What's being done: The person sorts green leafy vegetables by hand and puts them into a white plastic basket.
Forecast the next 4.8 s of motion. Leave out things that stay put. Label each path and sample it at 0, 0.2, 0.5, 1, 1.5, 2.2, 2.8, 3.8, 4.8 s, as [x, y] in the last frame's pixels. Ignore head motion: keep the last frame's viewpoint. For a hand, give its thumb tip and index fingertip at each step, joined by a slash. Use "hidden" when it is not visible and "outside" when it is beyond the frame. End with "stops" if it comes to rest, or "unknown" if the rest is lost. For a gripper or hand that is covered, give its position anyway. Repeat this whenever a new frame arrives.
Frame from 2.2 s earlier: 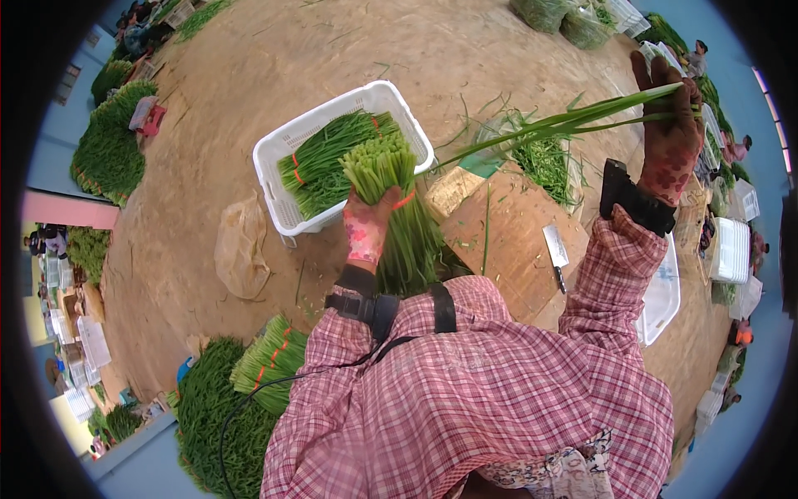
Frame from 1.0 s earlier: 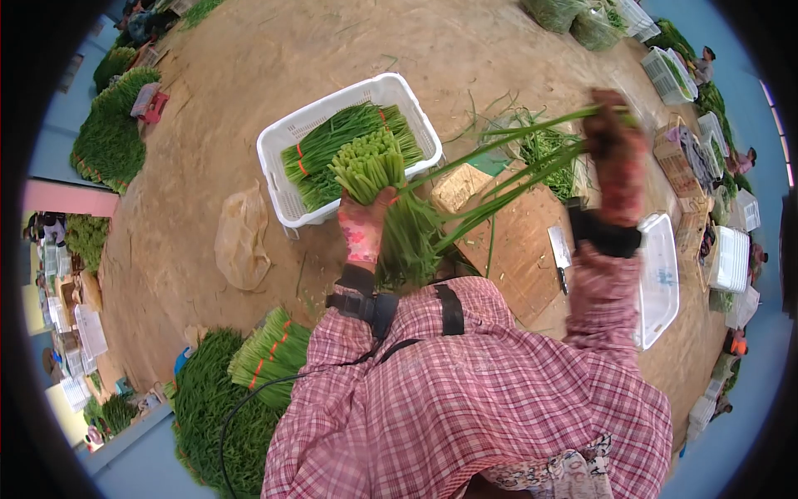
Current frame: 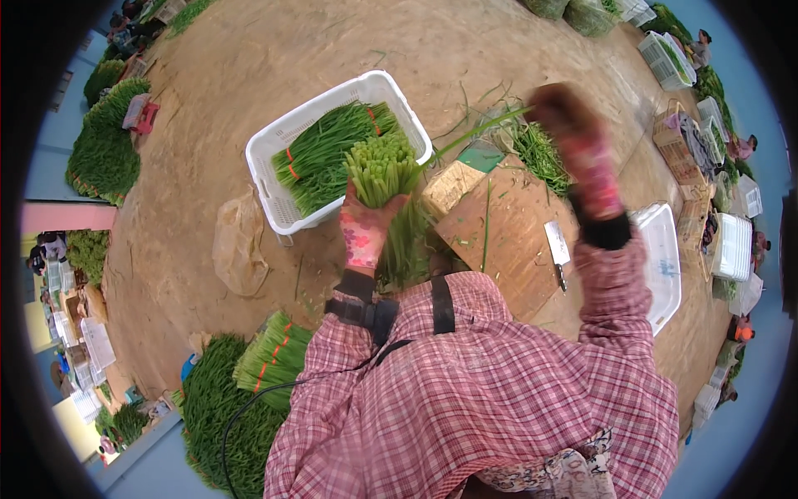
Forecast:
bundle of green chives with orange band: [390, 200] [394, 198] [403, 188] [398, 188] [399, 194] [401, 195] [405, 200] [400, 206] [408, 183]
left hand: [407, 195]/[363, 169] [410, 195]/[368, 166] [427, 193]/[389, 159] [425, 187]/[390, 152] [418, 202]/[368, 166] [425, 203]/[388, 160] [424, 207]/[390, 166] [417, 203]/[373, 172] [428, 181]/[394, 145]
right hand: [544, 111]/[540, 105] [598, 114]/[603, 97] [421, 171]/[424, 152] [423, 173]/[417, 164] [616, 108]/[608, 91] [429, 196]/[424, 187] [429, 179]/[422, 169] [542, 134]/[569, 107] [428, 151]/[424, 126]

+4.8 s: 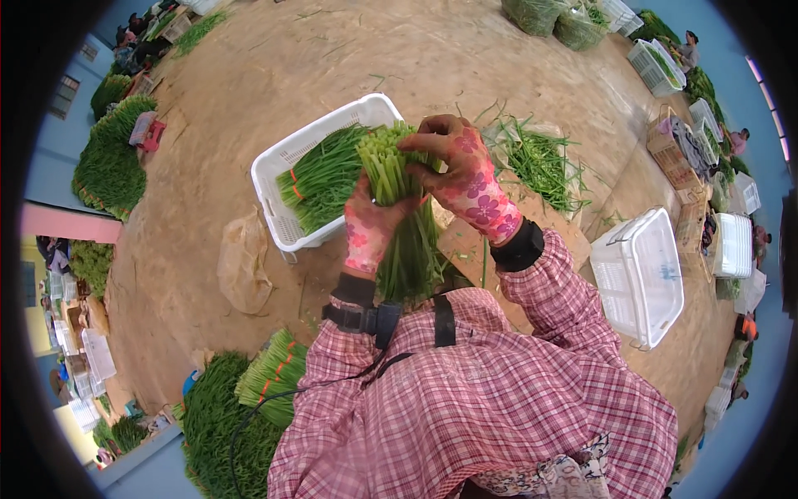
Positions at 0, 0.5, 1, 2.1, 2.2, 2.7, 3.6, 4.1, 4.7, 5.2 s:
bundle of green chives with orange band: [400, 200] [403, 203] [405, 207] [409, 216] [410, 216] [419, 215] [414, 219] [414, 217] [407, 215] [407, 210]
left hand: [419, 196]/[387, 164] [416, 204]/[374, 170] [421, 210]/[374, 174] [421, 218]/[401, 185] [421, 218]/[401, 186] [430, 219]/[408, 184] [419, 222]/[399, 189] [419, 220]/[395, 186] [413, 218]/[384, 188] [430, 217]/[400, 179]
right hand: [416, 167]/[410, 144] [438, 146]/[442, 139] [442, 142]/[437, 120] [435, 194]/[430, 185] [436, 194]/[432, 185] [452, 190]/[448, 170] [676, 104]/[667, 91] [495, 127]/[492, 122] [670, 100]/[666, 90] [420, 190]/[422, 184]

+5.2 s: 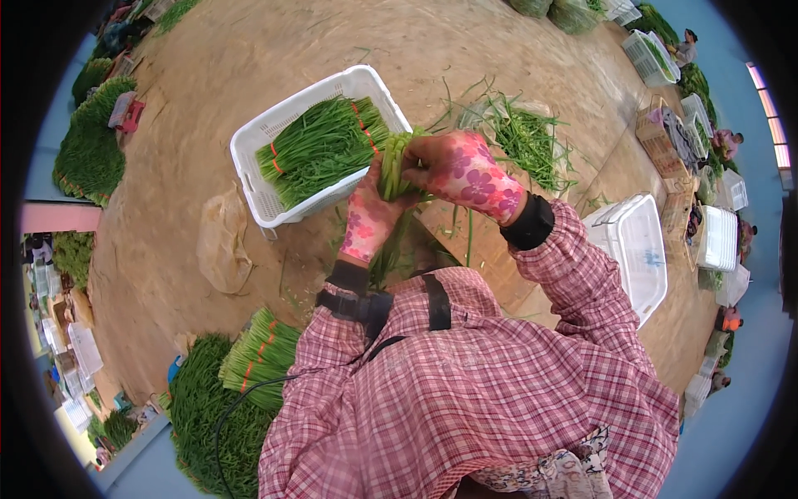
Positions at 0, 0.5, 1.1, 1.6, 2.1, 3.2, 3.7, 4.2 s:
bundle of green chives with orange band: [395, 187] [387, 206] [407, 194] [414, 195] [383, 225] [413, 215] [412, 213] [442, 219]
left hand: [420, 195]/[388, 155] [394, 208]/[367, 172] [423, 200]/[396, 154] [431, 210]/[407, 156] [391, 232]/[375, 188] [423, 199]/[418, 186] [422, 201]/[418, 188] [458, 210]/[468, 187]
right hand: [411, 167]/[413, 160] [686, 76]/[688, 73] [416, 220]/[416, 190] [452, 183]/[446, 172] [628, 130]/[630, 127] [417, 216]/[422, 209] [438, 208]/[437, 202] [476, 220]/[475, 204]

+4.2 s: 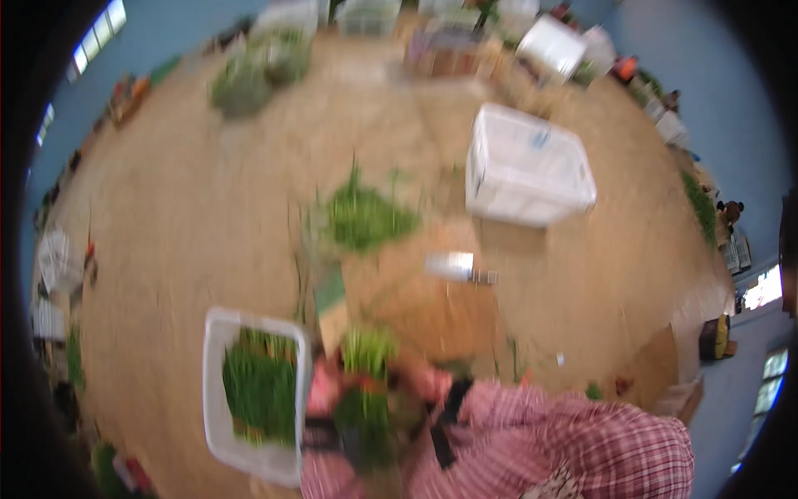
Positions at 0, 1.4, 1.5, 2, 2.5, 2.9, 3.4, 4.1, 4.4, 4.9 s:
bundle of green chives with orange band: [367, 387] [371, 339] [368, 342] [363, 341] [366, 325] stops
left hand: [368, 369]/[356, 340] [420, 345]/[405, 309] [420, 346]/[402, 308] [400, 347]/[393, 310] [396, 334]/[388, 296] [397, 329]/[394, 290] [390, 310]/[392, 295] stops
right hand: [387, 359]/[375, 344] [430, 301]/[425, 292] [443, 291]/[440, 286] [420, 322]/[415, 292] [443, 308]/[443, 306] [405, 320]/[405, 327] [406, 325]/[407, 332] [408, 320]/[408, 323] [406, 327]/[410, 322] [402, 319]/[399, 325]

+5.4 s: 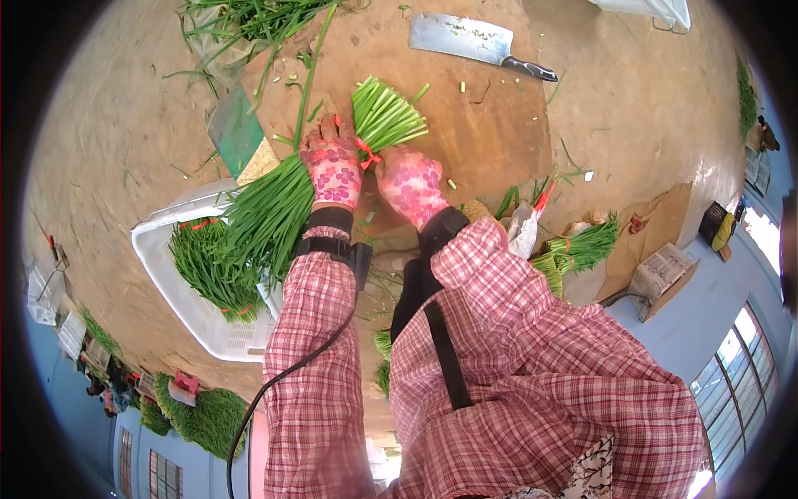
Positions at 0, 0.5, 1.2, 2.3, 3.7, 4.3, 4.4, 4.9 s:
bundle of green chives with orange band: [312, 168] [308, 172] [308, 174] [310, 127] [254, 181] [250, 221] [257, 243] [231, 227]
left hand: [344, 140]/[343, 105] [350, 157]/[339, 110] [362, 162]/[343, 107] [332, 140]/[268, 130] [265, 191]/[212, 200] [256, 225]/[231, 231] [258, 240]/[235, 249] [231, 232]/[200, 232]
right hand: [378, 165]/[384, 160] [374, 151]/[376, 167] [383, 96]/[390, 98] [436, 21]/[437, 6] [202, 156]/[192, 166] outside outside [248, 230]/[208, 220]

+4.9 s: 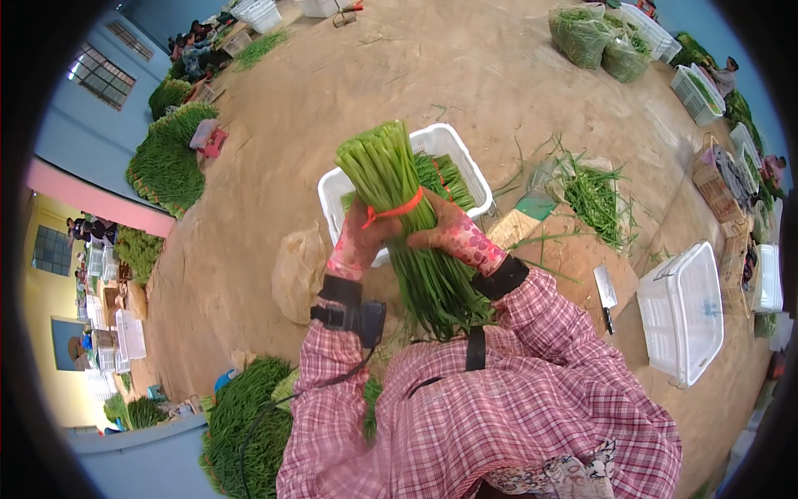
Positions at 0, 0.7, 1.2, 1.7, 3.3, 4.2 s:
bundle of green chives with orange band: [405, 225] [404, 222] [389, 234] [392, 233] [403, 201] [413, 200]
left hand: [402, 227]/[393, 185] [393, 210]/[382, 184] [395, 222]/[382, 194] [395, 226]/[382, 198] [430, 205]/[394, 171] [419, 213]/[382, 182]
right hand: [407, 249]/[406, 192] [596, 152]/[596, 141] [430, 164]/[419, 145] [425, 122]/[425, 118] [421, 177]/[418, 165] [429, 184]/[432, 181]

